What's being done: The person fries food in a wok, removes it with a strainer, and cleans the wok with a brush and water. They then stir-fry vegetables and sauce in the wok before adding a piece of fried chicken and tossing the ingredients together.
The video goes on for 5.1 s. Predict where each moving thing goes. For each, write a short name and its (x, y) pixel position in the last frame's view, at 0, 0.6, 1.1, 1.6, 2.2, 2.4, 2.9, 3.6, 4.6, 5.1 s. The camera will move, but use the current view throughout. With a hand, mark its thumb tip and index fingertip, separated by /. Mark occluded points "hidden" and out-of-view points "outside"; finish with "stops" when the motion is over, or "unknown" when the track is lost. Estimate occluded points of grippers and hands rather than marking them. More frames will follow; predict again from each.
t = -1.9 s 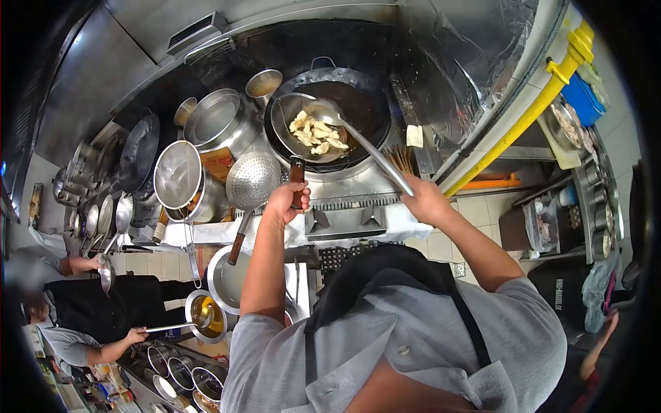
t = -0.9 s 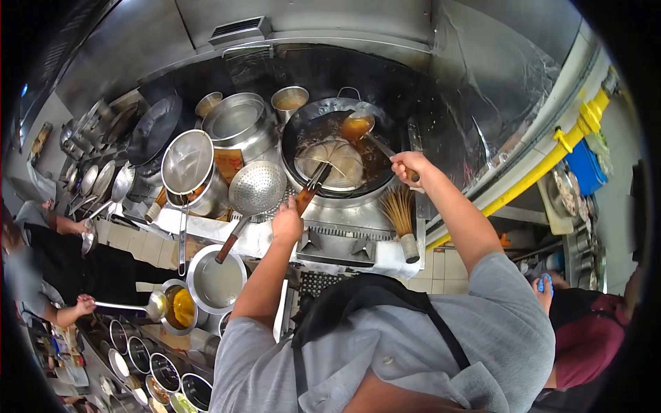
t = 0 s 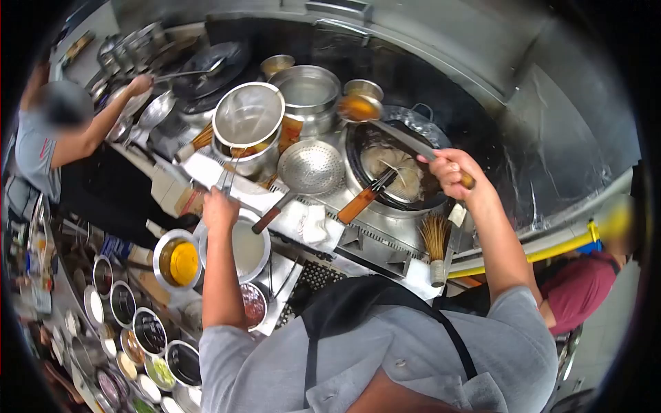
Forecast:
wire strainer with wooden handle: (393, 173) (393, 173) (393, 173) (393, 173) (393, 173) (393, 173) (393, 173) (393, 173) (335, 119) (377, 111)
long steel ladle: (401, 135) (303, 134) (334, 117) (446, 162) (442, 154) (410, 142) (287, 140) (367, 135) (449, 194) (435, 199)
fine mesh sieve with metal handle: (249, 115) (239, 130) (251, 124) stops
left hand: (234, 199)/(214, 188) (199, 202)/(192, 206) (216, 202)/(206, 201) (214, 222)/(195, 204) (221, 250)/(198, 234) (220, 260)/(200, 244) (225, 308)/(209, 299) (347, 257)/(337, 233) (310, 189)/(308, 198) (340, 167)/(335, 175)
right hand: (437, 150)/(425, 157) (323, 146)/(338, 153) (368, 166)/(362, 147) (454, 191)/(452, 194) (464, 166)/(457, 172) (444, 155)/(434, 162) (336, 130)/(319, 147) (396, 163)/(397, 166) (458, 229)/(459, 231) (449, 236)/(449, 237)

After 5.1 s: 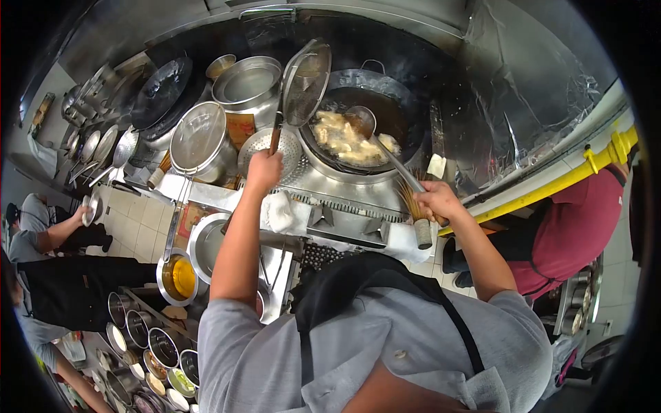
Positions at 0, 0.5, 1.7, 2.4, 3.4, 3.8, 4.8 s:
wire strainer with wooden handle: (307, 83) (348, 112) (344, 112) (339, 115) (352, 125) (354, 122) (358, 133)
long steel ladle: (390, 157) (434, 148) (421, 105) (418, 109) (434, 133) (427, 120) (443, 112)
left hand: (279, 151)/(278, 161) (321, 158)/(320, 163) (321, 178)/(332, 182) (323, 182)/(331, 186) (331, 177)/(336, 182) (334, 183)/(345, 186) (318, 169)/(310, 157)
right hand: (417, 195)/(417, 196) (453, 199)/(453, 182) (433, 162)/(432, 151) (441, 178)/(441, 162) (448, 191)/(449, 176) (449, 176)/(445, 167) (450, 173)/(454, 158)

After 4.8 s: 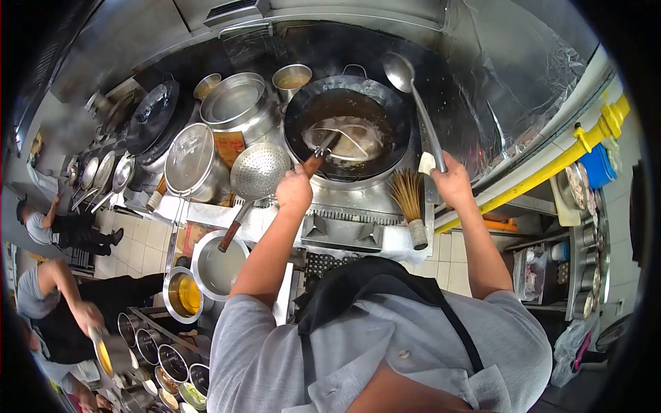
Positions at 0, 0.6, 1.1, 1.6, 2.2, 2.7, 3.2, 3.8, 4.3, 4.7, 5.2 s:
wire strainer with wooden handle: (342, 140) (337, 149) (337, 149) (337, 149) (328, 115) (348, 136) (355, 139) (331, 126) (303, 126) (239, 152) (180, 135)
long steel ladle: (422, 109) (376, 146) (376, 146) (376, 146) (397, 137) (401, 157) (397, 153) (389, 94) (382, 97) (389, 120) (367, 124)
left hand: (304, 180)/(296, 169) (286, 236)/(269, 216) (262, 279)/(248, 261) (280, 227)/(259, 211) (295, 172)/(292, 172) (324, 175)/(325, 179) (336, 182)/(342, 185) (322, 186)/(323, 188) (291, 196)/(293, 196) (238, 219)/(236, 218) (188, 215)/(187, 217)
right hand: (435, 171)/(438, 154) (392, 215)/(387, 202) (367, 268)/(364, 266) (395, 209)/(398, 189) (410, 183)/(415, 170) (421, 204)/(421, 186) (418, 206)/(419, 187) (401, 136)/(400, 132) (396, 147)/(399, 131) (406, 169)/(408, 154) (382, 169)/(387, 155)

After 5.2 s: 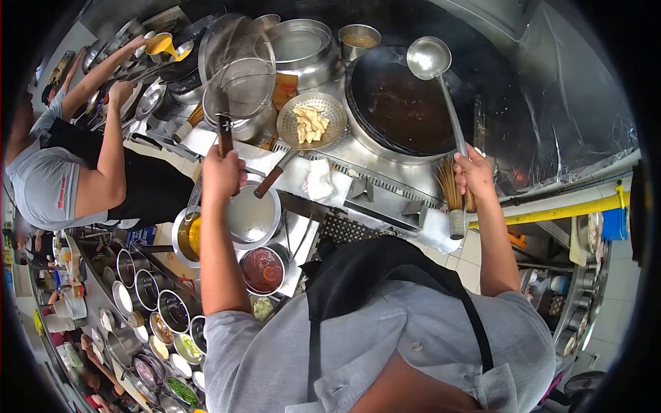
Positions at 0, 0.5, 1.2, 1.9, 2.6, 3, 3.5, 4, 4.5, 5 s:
wire strainer with wooden handle: (237, 64) (233, 93) (227, 90) stops
long steel ladle: (450, 106) (435, 107) (459, 112) (453, 58) (425, 23) outside outside (251, 2) stops
large black wok: (408, 102) (408, 102) (408, 102) (409, 103) (388, 110) (337, 105) (295, 105) stops
folded white cloth: (319, 180) (319, 180) (311, 172) (399, 151) (371, 176) (295, 191) (251, 200) (239, 201) (231, 204) (232, 202)
left hand: (236, 150)/(233, 152) (207, 151)/(201, 162) (319, 172)/(315, 169) (402, 142)/(409, 145) (370, 161)/(380, 161) (294, 175)/(305, 172) (243, 182)/(254, 180) (231, 183)/(241, 181) (224, 184)/(233, 183) (222, 181)/(233, 179)
right hand: (457, 154)/(459, 142) (447, 159)/(452, 148) (468, 173)/(471, 156) (480, 80)/(477, 69) (472, 43)/(474, 39) outside outside outside outside outside

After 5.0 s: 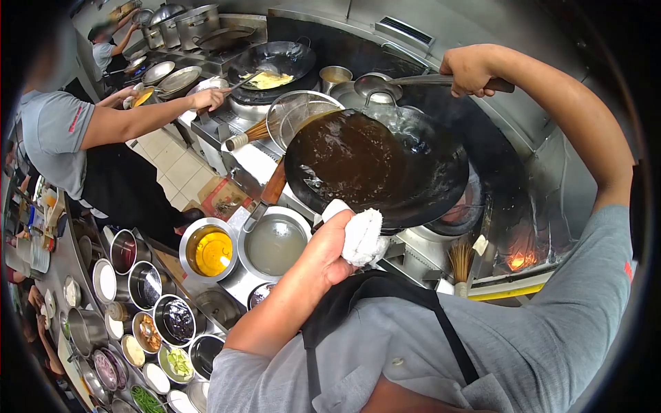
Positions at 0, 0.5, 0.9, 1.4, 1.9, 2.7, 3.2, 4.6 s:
long steel ladle: (419, 80) (418, 77) (414, 76) (411, 71) (402, 61) (372, 30) outside (462, 152)
large black wok: (376, 168) (376, 165) (379, 164) (382, 157) (385, 144) (378, 108) (407, 88) (454, 190)
folded white cloth: (360, 233) (362, 229) (370, 225) (381, 217) (393, 201) (365, 176) (373, 178) (436, 232)
left hand: (357, 212)/(371, 215) (359, 210)/(373, 212) (367, 206)/(382, 209) (377, 199)/(391, 199) (386, 182)/(401, 180) (351, 156)/(369, 157) (380, 164)/(395, 166) (440, 224)/(444, 227)
right hand: (463, 92)/(460, 90) (463, 87)/(459, 87) (461, 83)/(459, 81) (457, 77)/(452, 75) (438, 61)/(438, 58) (395, 20)/(402, 18) (484, 19)/(488, 17) (492, 167)/(485, 170)

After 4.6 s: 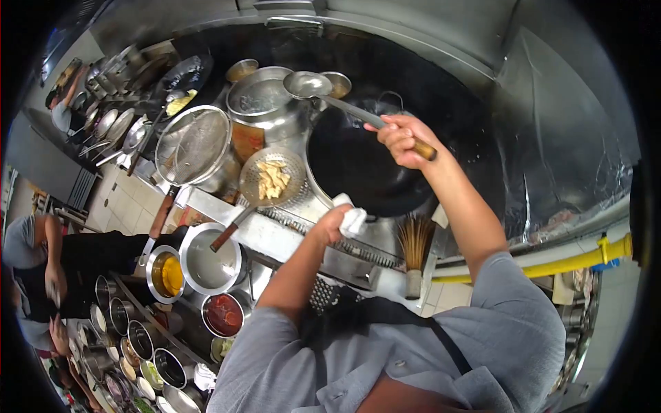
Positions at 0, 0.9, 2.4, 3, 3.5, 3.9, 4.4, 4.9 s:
long steel ladle: (351, 109) hidden (278, 194) stops
large black wok: (374, 158) (368, 156) (368, 156) (368, 156) (368, 156) (375, 158) (369, 173) (374, 166)
folded white cloth: (351, 218) (241, 340) (302, 324) (297, 250) (324, 234) (365, 217) (310, 234) (295, 201)
bamboo wok brush: (414, 254) hidden (417, 253) (412, 172) (387, 176) (383, 200) (444, 162) (431, 181)
left hand: (355, 207)/(360, 210) (234, 336)/(250, 326) (303, 317)/(308, 316) (300, 240)/(308, 243) (323, 222)/(335, 224) (363, 207)/(365, 215) (315, 218)/(315, 226) (300, 200)/(296, 193)
right hand: (385, 116)/(373, 126) (293, 218)/(297, 219) (404, 298)/(415, 279) (421, 222)/(424, 198) (398, 171)/(397, 161) (410, 209)/(403, 191) (469, 196)/(470, 184) (444, 205)/(450, 192)

